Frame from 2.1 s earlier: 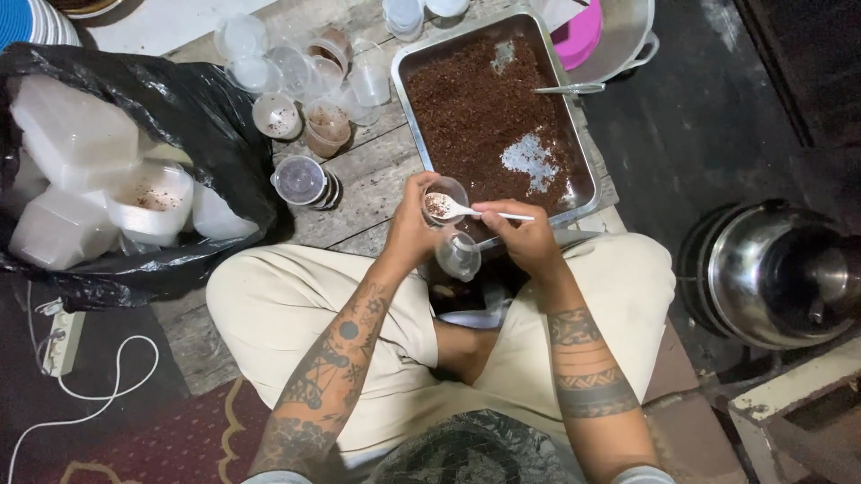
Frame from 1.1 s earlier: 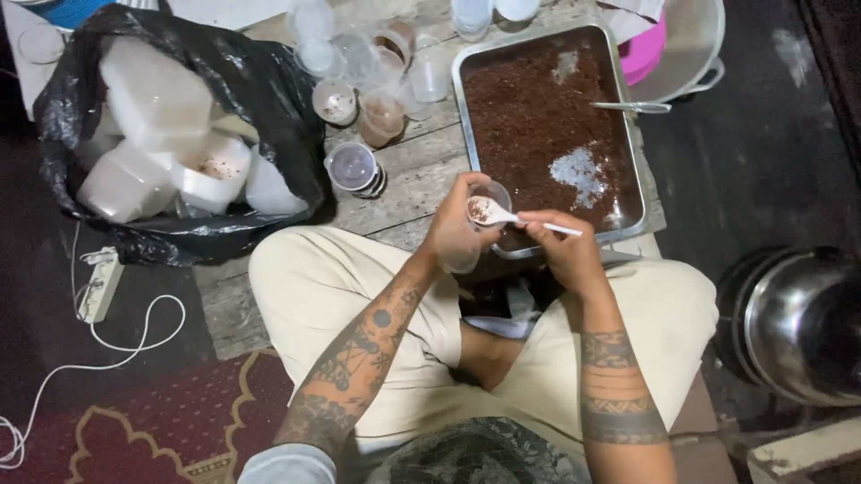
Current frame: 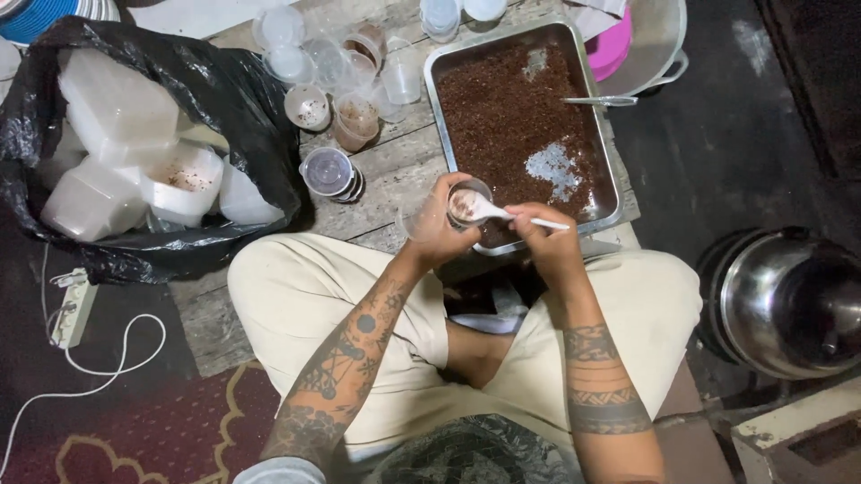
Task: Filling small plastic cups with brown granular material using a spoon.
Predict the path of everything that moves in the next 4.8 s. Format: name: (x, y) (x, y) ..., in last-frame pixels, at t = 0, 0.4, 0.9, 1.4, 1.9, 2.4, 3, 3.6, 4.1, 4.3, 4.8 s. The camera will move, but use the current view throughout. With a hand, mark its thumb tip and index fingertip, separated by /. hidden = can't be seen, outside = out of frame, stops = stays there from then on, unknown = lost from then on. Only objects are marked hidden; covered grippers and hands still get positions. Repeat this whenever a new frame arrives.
white plastic spoon: (504, 214) (500, 227) (480, 235) (561, 199) (549, 178) (524, 217) (492, 233) (490, 234) (487, 241) (498, 240) (487, 241)
small clear plastic cup with hinged lid: (468, 203) (475, 207) (450, 218) (429, 224) (430, 222) (452, 215) (462, 214) stops
left hand: (475, 229)/(471, 179) (481, 232)/(476, 183) (467, 242)/(443, 194) (461, 244)/(432, 193) (460, 247)/(436, 201) (474, 240)/(454, 193) (472, 240)/(468, 190) (481, 239)/(475, 187) (475, 242)/(470, 193) stops
right hand: (514, 214)/(508, 209) (513, 227)/(504, 220) (489, 235)/(482, 228) (567, 198)/(566, 192) (554, 176)/(549, 169) (538, 228)/(535, 216) (499, 239)/(493, 233) (500, 240)/(495, 233) (487, 243)/(488, 234) (498, 240)/(501, 232) (483, 240)/(487, 234)

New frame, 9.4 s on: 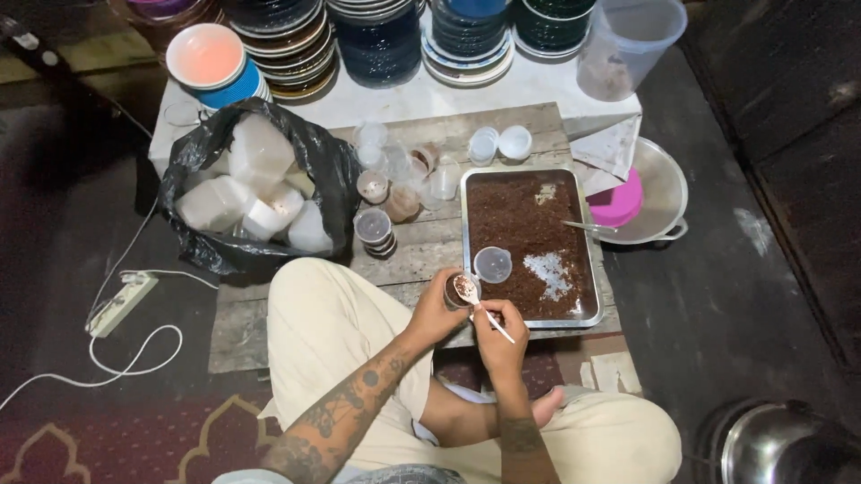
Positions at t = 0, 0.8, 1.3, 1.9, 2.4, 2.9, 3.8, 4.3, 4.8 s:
white plastic spoon: (480, 307) (470, 314) (468, 318) (478, 315) (470, 314) (559, 287) (540, 277) (539, 291) (535, 295)
small clear plastic cup with hinged lid: (461, 290) (455, 297) (453, 300) (454, 299) (458, 296) (438, 248) (455, 269) stops
left hand: (473, 310)/(463, 271) (464, 315)/(454, 276) (463, 316)/(453, 277) (462, 320)/(457, 279) (470, 313)/(458, 279) (457, 263)/(436, 231) (470, 285)/(456, 251) stops
right hand: (479, 307)/(481, 305) (467, 317)/(469, 313) (464, 318)/(469, 315) (476, 316)/(479, 311) (467, 316)/(470, 313) (559, 287)/(562, 282) (536, 277)/(539, 269) (540, 294)/(545, 287) (536, 295)/(537, 290)

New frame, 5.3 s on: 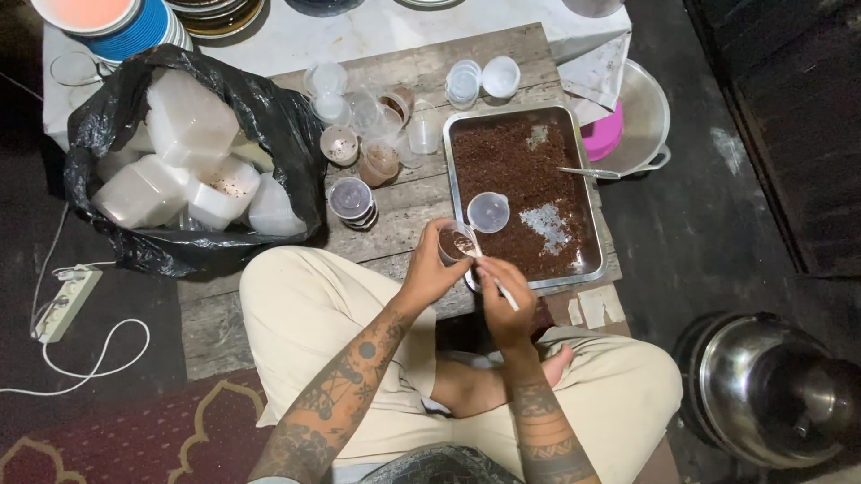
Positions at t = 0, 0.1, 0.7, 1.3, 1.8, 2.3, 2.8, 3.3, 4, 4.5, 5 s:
white plastic spoon: (483, 265) (484, 262) (479, 270) (530, 254) (562, 256) (545, 258) (547, 258) (493, 266) (484, 274) (477, 275) (477, 277)
right hand: (478, 270)/(476, 260) (482, 271)/(481, 262) (478, 271)/(477, 264) (532, 257)/(528, 247) (562, 255)/(561, 246) (543, 257)/(545, 250) (555, 262)/(552, 252) (491, 273)/(492, 261) (487, 276)/(483, 266) (479, 277)/(477, 268) (478, 279)/(475, 269)

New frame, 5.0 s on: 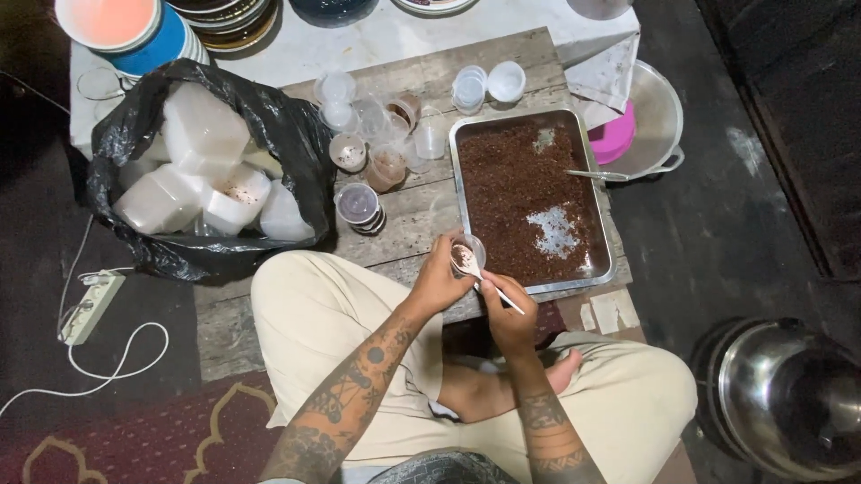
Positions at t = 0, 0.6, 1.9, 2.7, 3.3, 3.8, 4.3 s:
white plastic spoon: (483, 278) (483, 277) (487, 278) (548, 260) (561, 252) (502, 270) (497, 277)
right hand: (485, 280)/(481, 271) (484, 279)/(479, 270) (491, 282)/(487, 274) (551, 263)/(554, 258) (564, 256)/(567, 247) (503, 275)/(507, 266) (497, 282)/(498, 274)

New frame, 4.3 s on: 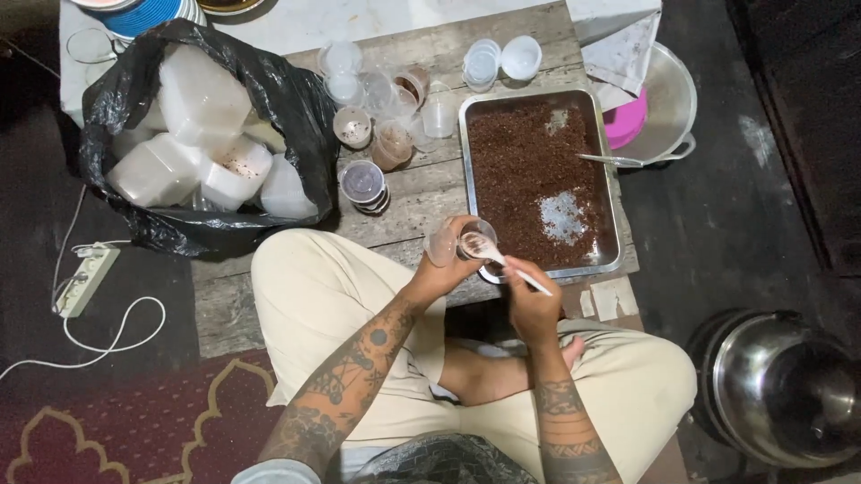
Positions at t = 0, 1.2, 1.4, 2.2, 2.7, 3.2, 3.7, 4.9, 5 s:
white plastic spoon: (504, 262) (501, 266) (504, 259) (510, 257) (498, 265) (499, 260) (565, 246) (569, 246) (550, 254)
right hand: (504, 267)/(505, 259) (502, 271)/(501, 261) (510, 266)/(508, 256) (518, 264)/(511, 253) (502, 269)/(499, 261) (504, 278)/(495, 269) (569, 252)/(570, 244) (568, 255)/(566, 244) (548, 261)/(548, 252)

